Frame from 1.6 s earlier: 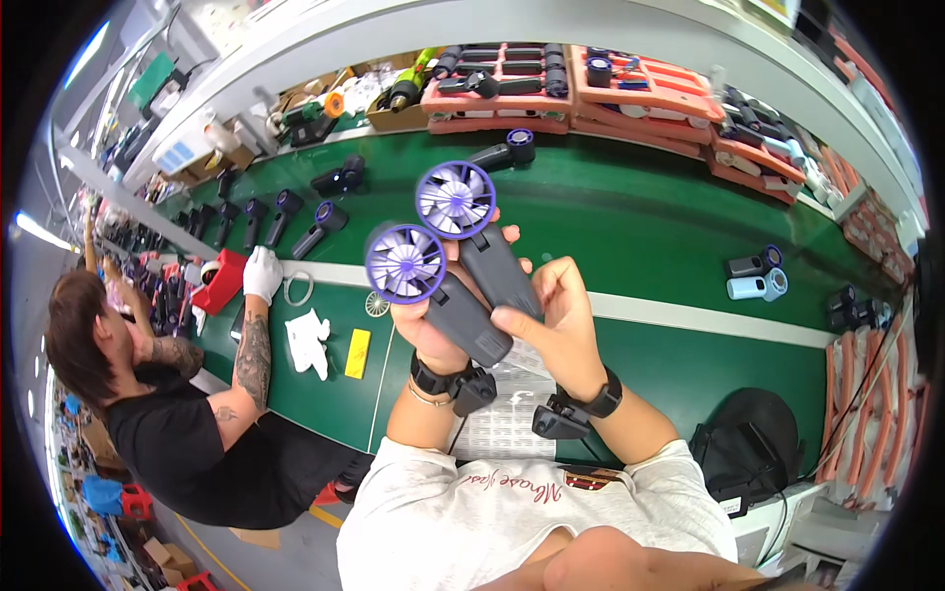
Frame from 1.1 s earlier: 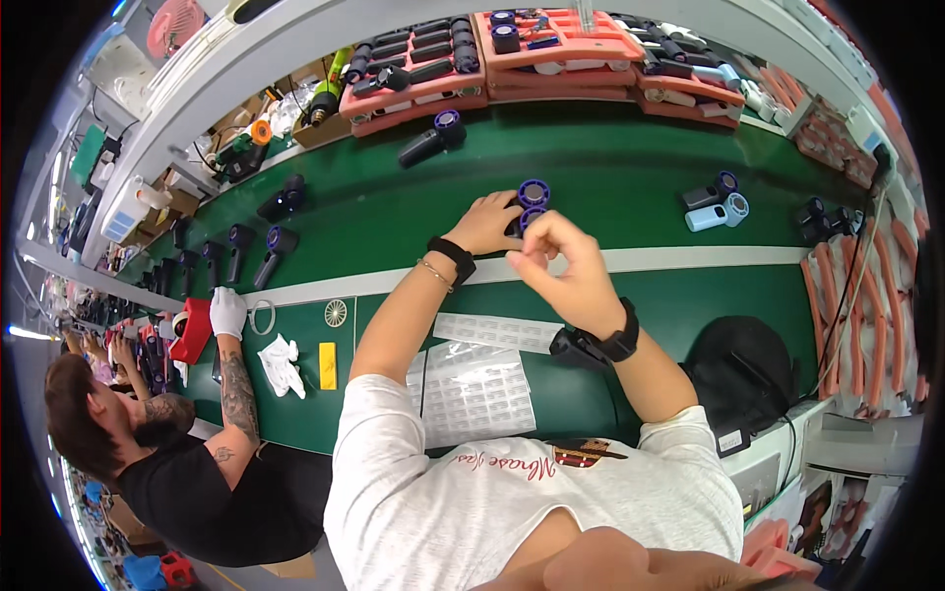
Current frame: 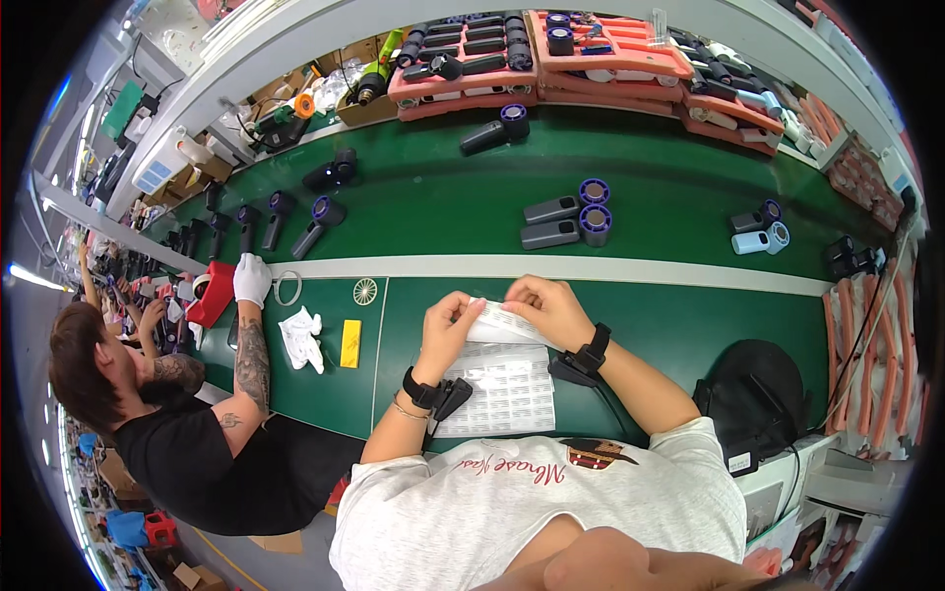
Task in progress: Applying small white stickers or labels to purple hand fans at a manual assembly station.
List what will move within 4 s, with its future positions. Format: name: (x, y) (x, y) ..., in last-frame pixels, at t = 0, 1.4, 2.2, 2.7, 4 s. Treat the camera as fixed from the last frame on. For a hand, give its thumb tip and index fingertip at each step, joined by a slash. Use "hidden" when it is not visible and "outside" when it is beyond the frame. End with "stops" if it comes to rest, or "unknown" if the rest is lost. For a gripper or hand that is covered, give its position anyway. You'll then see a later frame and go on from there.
pair of purple and grey hand fans: (298, 222) (306, 210) (299, 204) (341, 210) (430, 261)
left hand: (482, 303)/(476, 313) (358, 257)/(336, 234) (321, 215)/(303, 211) (329, 238)/(352, 204) (382, 283)/(412, 232)
right hand: (506, 313)/(506, 296) (519, 285)/(513, 260) (525, 287)/(515, 274) (497, 283)/(507, 223) (517, 280)/(516, 263)

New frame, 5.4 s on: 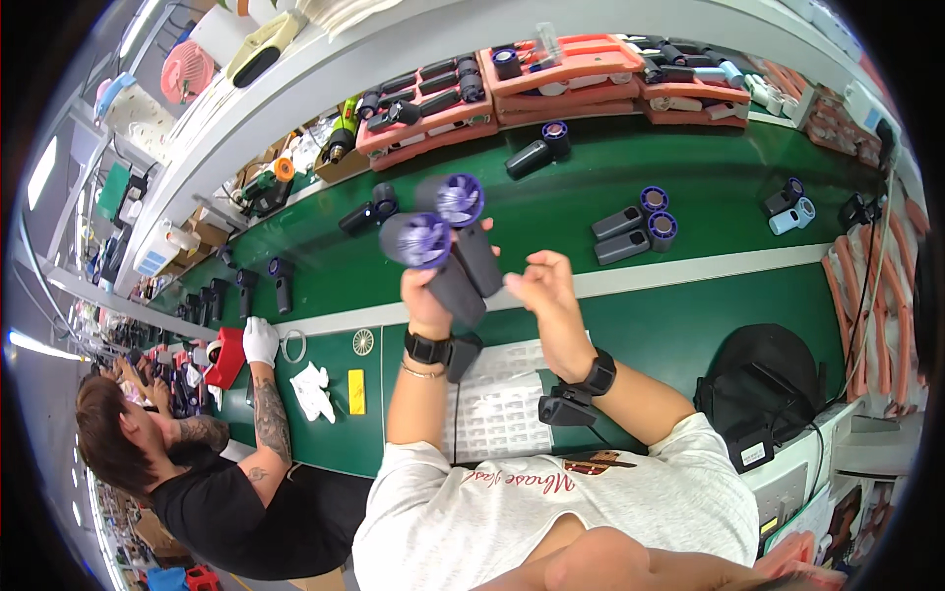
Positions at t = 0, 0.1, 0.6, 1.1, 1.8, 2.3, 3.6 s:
pair of purple and grey hand fans: (446, 251) (474, 215) (476, 233) (433, 248) stops
purple and grey hand fan: (539, 151) (539, 151) (539, 151) (571, 149) (589, 149) (607, 90) (506, 73)
left hand: (408, 267)/(437, 232) (468, 241)/(481, 217) (471, 263)/(465, 243) (449, 286)/(442, 301) (453, 284)/(445, 300) stops
right hand: (509, 286)/(528, 260) (537, 271)/(556, 244) (550, 204)/(545, 184) (597, 142)/(577, 115) (608, 133)/(594, 113) (622, 115)/(636, 109) (421, 206)/(407, 194)

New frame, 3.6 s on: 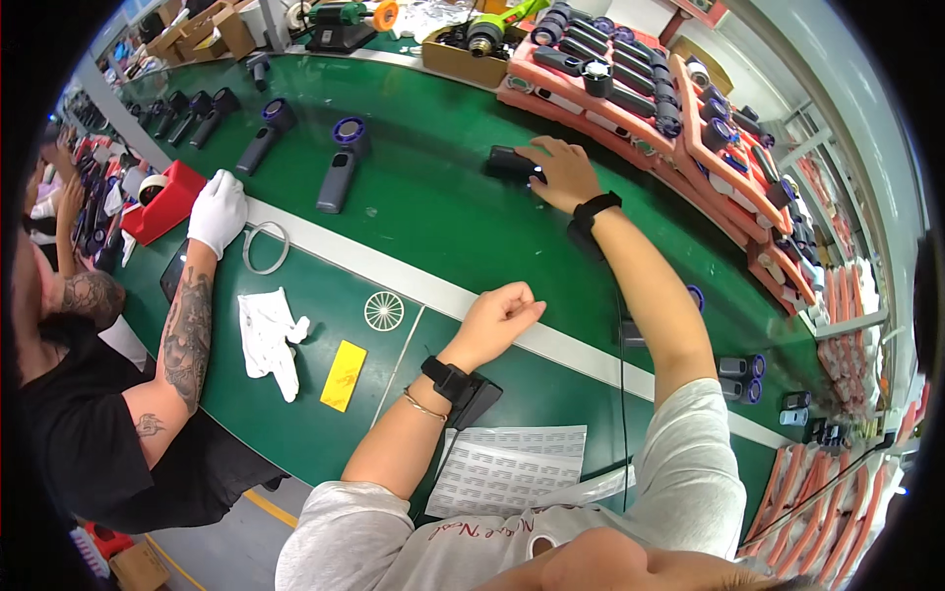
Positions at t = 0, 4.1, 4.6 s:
purple and grey hand fan: (524, 163) (554, 233) (554, 232)
right hand: (532, 177)/(527, 152) (544, 212)/(543, 208) (546, 276)/(577, 247)

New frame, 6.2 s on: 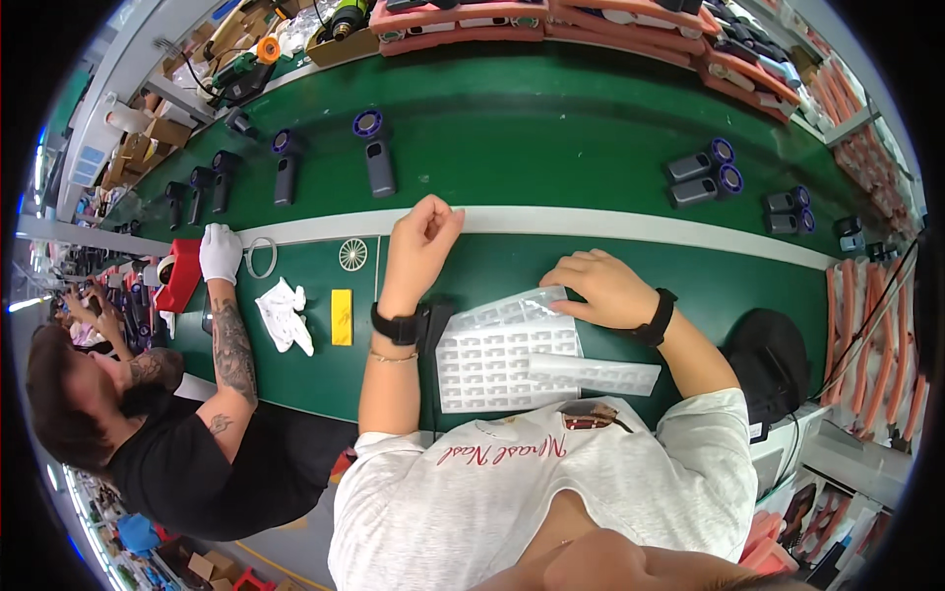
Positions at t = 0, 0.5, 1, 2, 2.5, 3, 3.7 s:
pair of purple and grey hand fans: (331, 160) (331, 160) (331, 160) (331, 160) (353, 149) (333, 144) (414, 215)
strip of white labels: (594, 374) (566, 359) (525, 311) (533, 300) (536, 289) stops
left hand: (459, 214)/(446, 230) (560, 366)/(558, 347) (500, 311)/(491, 305) (503, 290)/(495, 284) (420, 152)/(387, 146) (361, 154)/(333, 147) (379, 272)/(406, 184)
right hand: (560, 304)/(553, 286) (589, 362)/(586, 343) (547, 305)/(547, 289) (542, 261)/(529, 219) (638, 224)/(667, 163) (635, 210)/(653, 159) (527, 256)/(542, 158)

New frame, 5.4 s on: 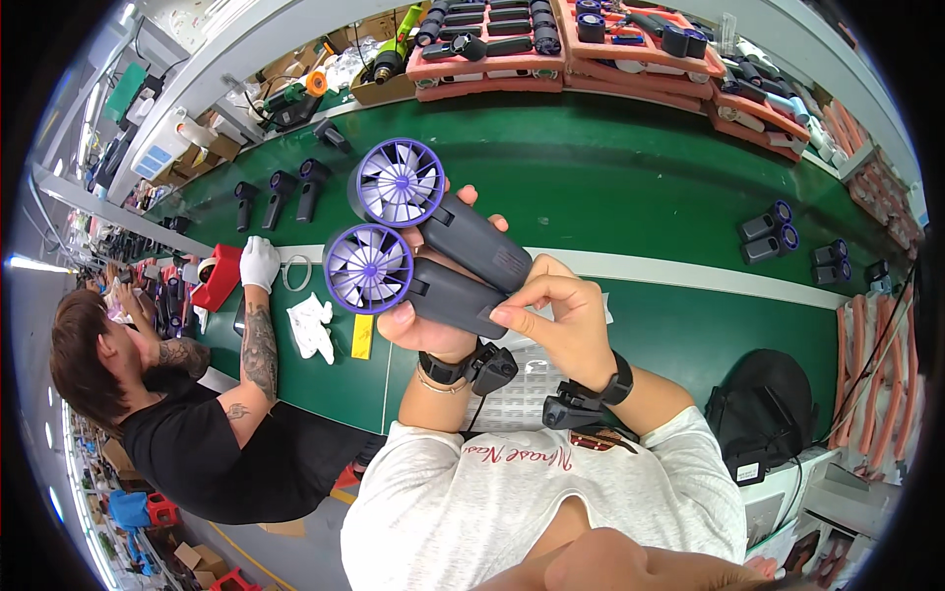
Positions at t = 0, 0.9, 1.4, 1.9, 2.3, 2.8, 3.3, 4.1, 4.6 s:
pair of purple and grey hand fans: (425, 244) (588, 182) (613, 199) stops
pair of purple and grey hand fans: (294, 194) (294, 194) (294, 194) (294, 194) (294, 194) (294, 194) (294, 194) (294, 194) (336, 182)
strip of white labels: (544, 326) (544, 326) (544, 326) (556, 316) (554, 288) (545, 300) (539, 305) (537, 312) (523, 314)
left hand: (403, 312)/(413, 236) (542, 213)/(545, 173) (539, 259)/(540, 226) (504, 305)/(504, 293) (499, 296)/(498, 278) (530, 300)/(525, 293) (524, 296)/(519, 293) (520, 305)/(517, 293) (341, 193)/(327, 193)
right hand: (493, 322)/(504, 314) (594, 288)/(601, 284) (600, 286)/(590, 270) (581, 279)/(582, 258) (577, 295)/(577, 269) (567, 288)/(568, 282) (573, 286)/(578, 279) (574, 302)/(561, 263) (607, 263)/(588, 240)

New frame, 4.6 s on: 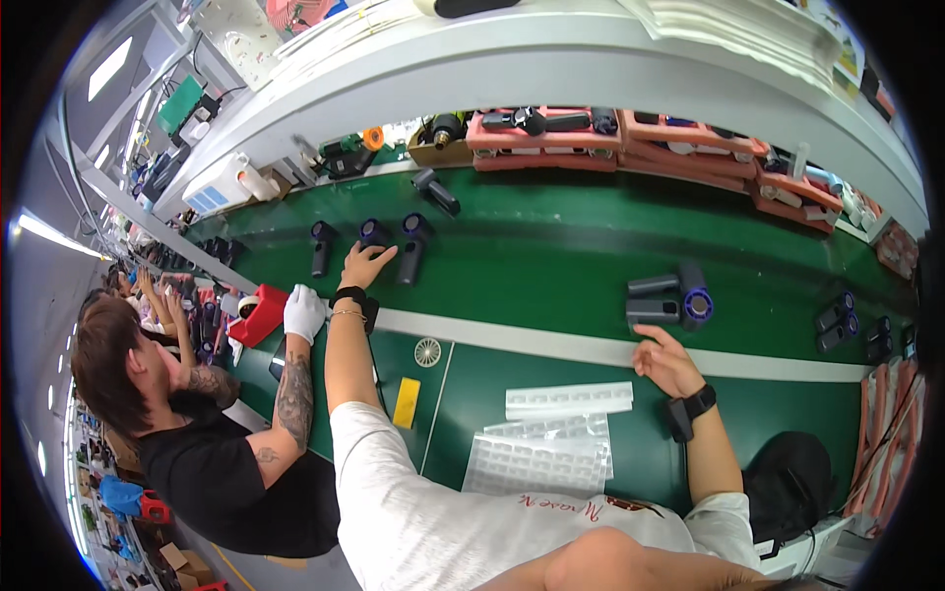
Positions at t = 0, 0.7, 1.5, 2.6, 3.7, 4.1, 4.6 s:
pair of purple and grey hand fans: (390, 245) (472, 236) (574, 451) (539, 351) (568, 309) (614, 291) (587, 304)
left hand: (391, 252)/(376, 249) (485, 248)/(472, 234) (467, 394)/(501, 324) (458, 369)/(482, 267) (503, 322)/(539, 275) (597, 316)/(603, 280) (477, 330)/(472, 329)
right hand: (653, 352)/(636, 327) (645, 347)/(632, 320) (589, 375)/(645, 291) (568, 389)/(568, 384) (662, 319)/(675, 305) (667, 316)/(678, 311) (527, 263)/(521, 236)

